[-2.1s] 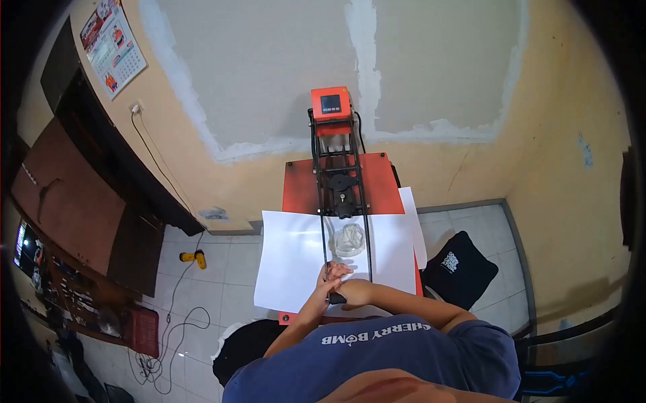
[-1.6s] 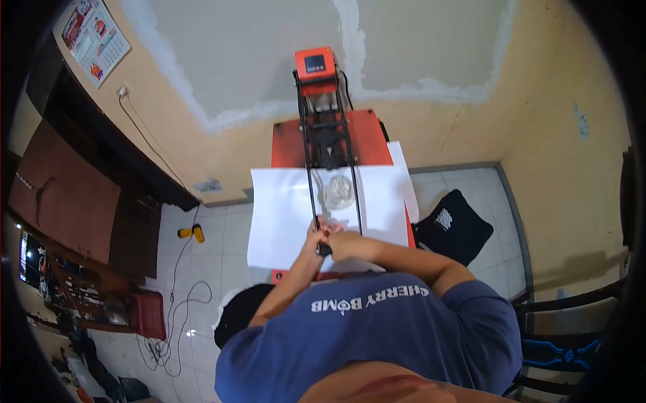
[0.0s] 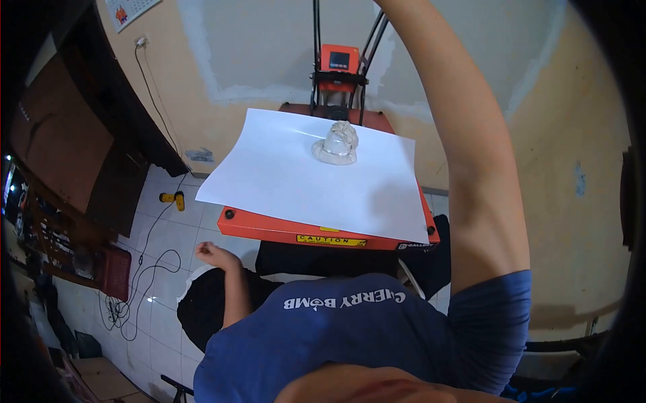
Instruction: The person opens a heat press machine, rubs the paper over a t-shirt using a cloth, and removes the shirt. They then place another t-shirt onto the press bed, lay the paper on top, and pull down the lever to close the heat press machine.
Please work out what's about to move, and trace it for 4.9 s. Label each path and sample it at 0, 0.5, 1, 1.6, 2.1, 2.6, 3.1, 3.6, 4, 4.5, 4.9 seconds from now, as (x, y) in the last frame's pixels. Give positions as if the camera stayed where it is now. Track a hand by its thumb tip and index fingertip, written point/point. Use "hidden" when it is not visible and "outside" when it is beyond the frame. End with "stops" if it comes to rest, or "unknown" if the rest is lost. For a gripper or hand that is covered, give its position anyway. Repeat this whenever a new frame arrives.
bundled white cloth: (337, 144) (337, 144) (337, 144) (337, 144) (337, 144) (327, 132) (312, 254) (352, 272) (353, 266) (319, 288) (355, 291)

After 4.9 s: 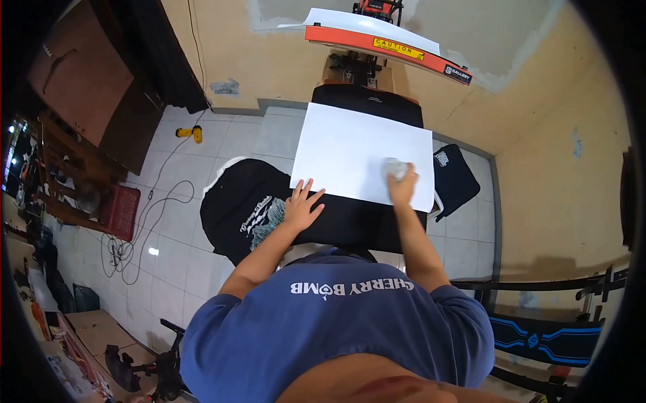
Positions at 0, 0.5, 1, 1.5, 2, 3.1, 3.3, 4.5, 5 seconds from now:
bundled white cloth: (395, 170) (407, 174) (332, 172) (414, 187) (341, 171) (371, 120) (397, 127) (331, 180) (377, 156)
left hand: (322, 207)/(324, 191) (321, 216)/(323, 200) (321, 216)/(323, 200) (321, 216)/(323, 200) (319, 217)/(323, 201) (318, 218)/(319, 204) (318, 218)/(320, 203) stops
right hand: (389, 177)/(407, 165) (401, 180)/(421, 169) (334, 181)/(346, 162) (408, 191)/(428, 181) (335, 183)/(345, 162) (361, 136)/(371, 120) (385, 139)/(400, 126) (334, 193)/(342, 170) (374, 168)/(387, 151)

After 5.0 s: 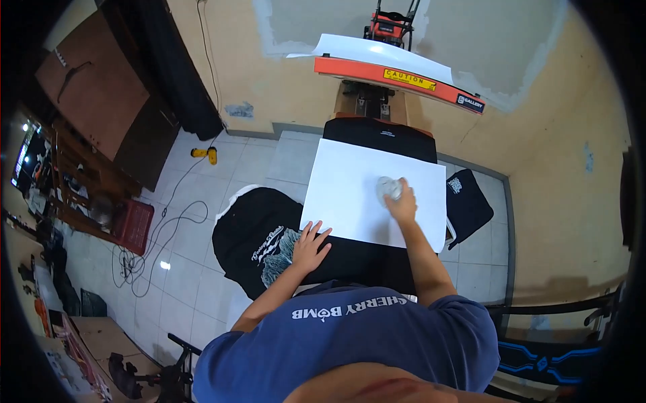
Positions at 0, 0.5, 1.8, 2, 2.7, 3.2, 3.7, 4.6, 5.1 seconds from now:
bundled white cloth: (389, 189) (355, 176) (388, 225) (431, 200) (406, 173) (394, 230) (423, 93) (398, 55) (398, 55)
large white paper sheet: (376, 193) (376, 193) (376, 193) (376, 193) (376, 193) (376, 193) (376, 193) (379, 200) (392, 216)
right hand: (385, 200)/(399, 183) (353, 184)/(361, 165) (394, 234)/(406, 214) (427, 206)/(445, 195) (408, 181)/(423, 167) (397, 239)/(410, 221) (424, 108)/(451, 96) (429, 230)/(448, 220) (461, 254)/(459, 255)

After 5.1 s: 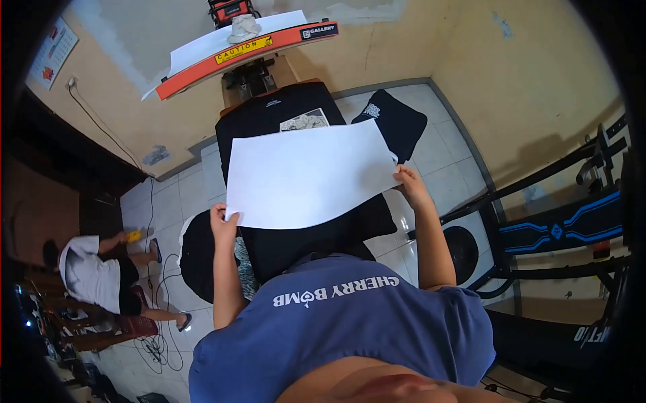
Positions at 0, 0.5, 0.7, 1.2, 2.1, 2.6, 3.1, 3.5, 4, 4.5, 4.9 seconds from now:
large white paper sheet: (308, 175) (341, 174) (287, 79) (251, 48) (246, 44) stops
black t-shirt with blue superhero print: (308, 237) (308, 237) (308, 237) (308, 237) (308, 237) (308, 237) (308, 237) (308, 237) (293, 173) (296, 172) (293, 181)
left hand: (235, 216)/(224, 208) (136, 241)/(122, 253) (93, 187)/(83, 191) (151, 123)/(136, 127) (262, 239)/(244, 230) (251, 242)/(242, 234) (252, 240)/(241, 232) (252, 239)/(241, 232) (248, 218)/(236, 211) (235, 187)/(227, 191) (206, 183)/(203, 183)
right hand: (393, 174)/(392, 176) (532, 170)/(528, 137) (519, 93)/(506, 62) (389, 35)/(367, 32) (307, 153)/(309, 136) (285, 241)/(267, 235) (339, 202)/(342, 183) (289, 254)/(273, 244) (360, 152)/(354, 162) (361, 137)/(361, 141) (384, 123)/(387, 124)

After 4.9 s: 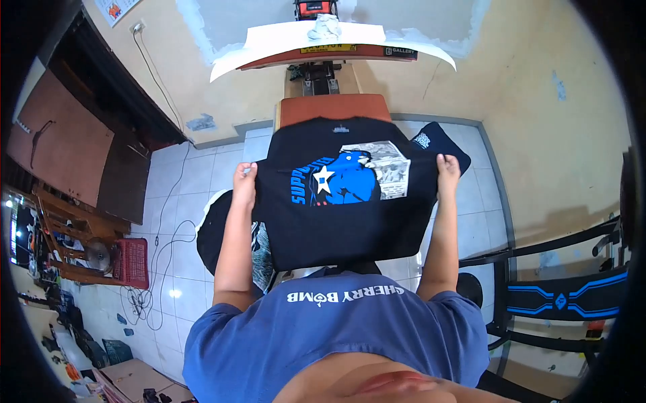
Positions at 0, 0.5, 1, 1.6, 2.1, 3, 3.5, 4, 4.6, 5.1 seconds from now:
black t-shirt with blue superhero print: (343, 186) (339, 164) (336, 128) (345, 189) (366, 187) (459, 119) (434, 158) stops
left hand: (255, 163)/(252, 163) (209, 125)/(201, 111) (217, 143)/(217, 138) (268, 225)/(268, 218) (244, 176)/(245, 169) (430, 68)/(429, 67) (398, 137)/(397, 132) (294, 214)/(288, 203) (294, 215)/(284, 203) (292, 170)/(282, 159)
right hand: (438, 156)/(441, 157) (465, 121)/(484, 106) (457, 143)/(464, 133) (427, 213)/(428, 205) (480, 205)/(482, 199) (529, 172)/(533, 171) (445, 223)/(445, 222) (394, 183)/(396, 173) (371, 171)/(379, 160) (362, 131)/(371, 123)

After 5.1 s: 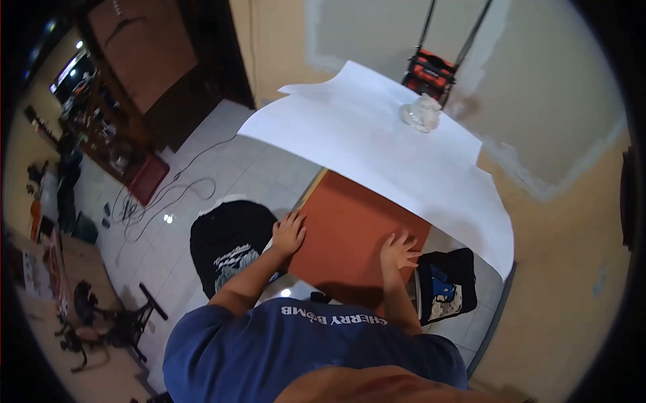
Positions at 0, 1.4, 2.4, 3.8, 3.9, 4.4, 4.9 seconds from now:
black t-shirt with teal landscape print: (233, 248) (225, 250) (219, 252) (364, 360) (363, 356) (331, 325) (336, 337)
left hand: (304, 233)/(302, 217) (231, 289)/(214, 263) (222, 269)/(219, 247) (326, 315)/(323, 307) (326, 318)/(321, 308) (263, 272)/(264, 274) (257, 276)/(279, 274)
right hand: (393, 236)/(407, 233) (242, 217)/(236, 207) (240, 269)/(239, 260) (436, 370)/(439, 362) (432, 367)/(437, 358) (395, 338)/(415, 329) (389, 350)/(425, 348)

